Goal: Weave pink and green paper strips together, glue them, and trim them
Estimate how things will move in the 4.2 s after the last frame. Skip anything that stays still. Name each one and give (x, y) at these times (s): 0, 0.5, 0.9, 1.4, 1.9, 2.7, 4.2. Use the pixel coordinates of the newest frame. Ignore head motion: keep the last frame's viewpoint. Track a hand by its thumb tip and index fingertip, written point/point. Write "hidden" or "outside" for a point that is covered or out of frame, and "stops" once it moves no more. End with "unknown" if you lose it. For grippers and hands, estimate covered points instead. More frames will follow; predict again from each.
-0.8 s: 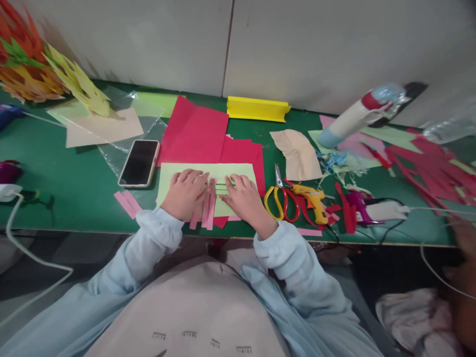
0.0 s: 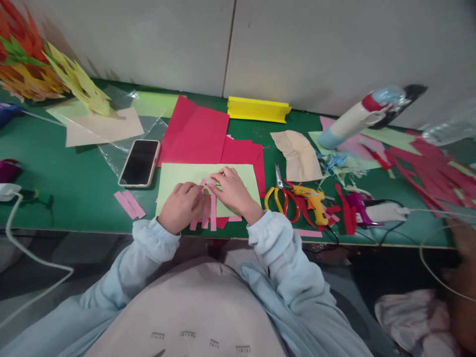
left hand: (203, 195)/(204, 190) (201, 197)/(205, 193) (199, 200)/(200, 195) (200, 210)/(205, 204) (209, 207)/(216, 198) (217, 209)/(223, 196) (202, 200)/(203, 188)
right hand: (209, 184)/(210, 179) (207, 186)/(209, 181) (215, 185)/(213, 183) (217, 186)/(213, 184) (225, 193)/(221, 187) (225, 197)/(223, 186) (208, 200)/(212, 187)

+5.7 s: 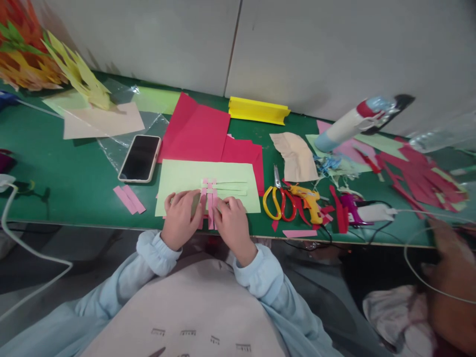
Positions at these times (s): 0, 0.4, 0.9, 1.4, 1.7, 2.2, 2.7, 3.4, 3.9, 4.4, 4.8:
left hand: (200, 203)/(201, 194) (202, 204)/(204, 193) (203, 205)/(206, 193) (201, 208)/(208, 202) (200, 205)/(205, 199) (208, 219)/(217, 215) (204, 228)/(210, 216) (203, 224)/(209, 223) (203, 228)/(205, 232) (209, 229)/(212, 227) (210, 225)/(210, 226)
right hand: (214, 207)/(215, 204) (212, 210)/(215, 202) (211, 210)/(214, 201) (218, 211)/(214, 203) (219, 207)/(215, 201) (210, 181)/(205, 178) (208, 184)/(205, 179) (209, 184)/(206, 179) (208, 184)/(206, 179) (212, 182)/(210, 179) (213, 181)/(210, 181)

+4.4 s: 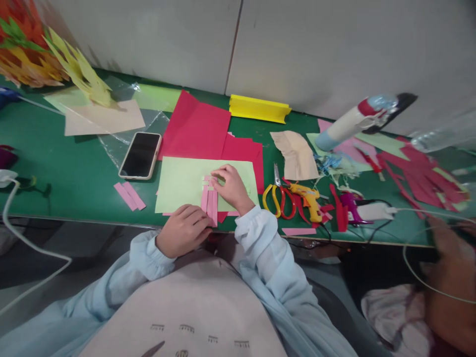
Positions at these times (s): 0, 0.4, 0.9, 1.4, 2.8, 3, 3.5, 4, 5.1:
left hand: (208, 226)/(212, 223) (210, 222)/(209, 222) (210, 226)/(214, 224) (210, 221)/(214, 222) (210, 220)/(214, 225) (210, 222)/(213, 226) (220, 218)/(225, 208) (219, 216)/(224, 206) (204, 196)/(209, 186)
right hand: (211, 179)/(210, 176) (213, 178)/(210, 178) (213, 179)/(210, 179) (214, 179)/(211, 179) (214, 177)/(211, 179) (215, 177)/(211, 179) (224, 177)/(213, 175) (224, 177)/(213, 176) (218, 191)/(218, 180)

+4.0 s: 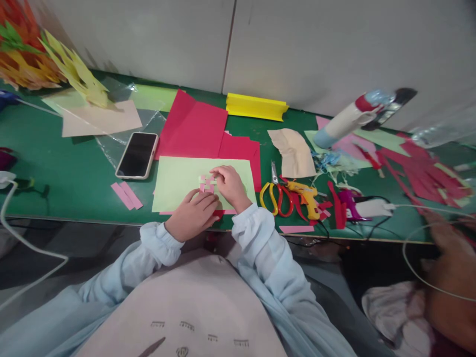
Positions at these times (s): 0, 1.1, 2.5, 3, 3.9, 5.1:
left hand: (216, 214)/(221, 204) (201, 195)/(205, 185) (211, 208)/(218, 202) (201, 198)/(209, 191) (209, 183)/(204, 173) (213, 184)/(208, 187)
right hand: (220, 176)/(210, 175) (215, 190)/(215, 179) (222, 192)/(220, 189) (222, 191)/(220, 189) (213, 197)/(210, 190) (213, 182)/(215, 186)

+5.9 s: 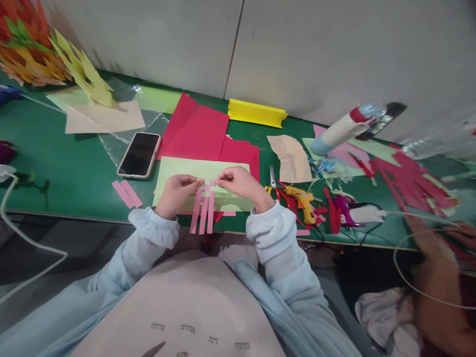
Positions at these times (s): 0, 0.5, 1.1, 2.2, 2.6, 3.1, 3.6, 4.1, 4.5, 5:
woven pink and green paper strips: (207, 193) (205, 191) (207, 193) (207, 189) (206, 188) (204, 187) (206, 186) (205, 184) (207, 181) (208, 179)
left hand: (206, 180)/(201, 186) (204, 178)/(201, 181) (204, 185)/(207, 181) (204, 183)/(206, 178) (214, 182)/(210, 183) (211, 183)/(206, 175) (214, 190)/(207, 179) (213, 195)/(205, 181) (209, 181)/(207, 187) (207, 177)/(210, 186)

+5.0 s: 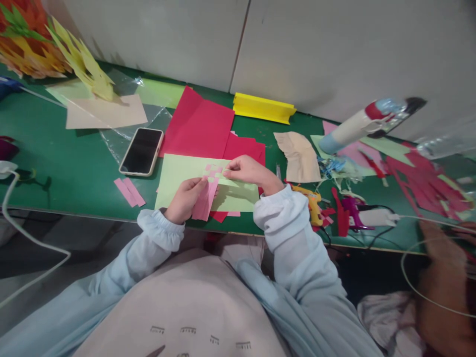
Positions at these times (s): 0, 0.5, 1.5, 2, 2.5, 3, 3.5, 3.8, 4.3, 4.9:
woven pink and green paper strips: (213, 178) (224, 133) (214, 182) stops
left hand: (212, 176)/(214, 185) (198, 162)/(197, 154) (191, 189)/(198, 186) (199, 185)/(204, 180) (200, 185)/(203, 177) (200, 181)/(207, 179) (199, 177)/(208, 177) (199, 178)/(207, 179) (203, 180)/(208, 178) (187, 185)/(197, 182)
right hand: (222, 176)/(230, 180) (236, 134)/(239, 141) (221, 176)/(217, 175) (216, 183)/(212, 176) (215, 183)/(212, 176) (215, 183)/(212, 176) (215, 183)/(212, 175) (215, 183)/(211, 175) (215, 183)/(211, 174) (216, 188)/(215, 179)

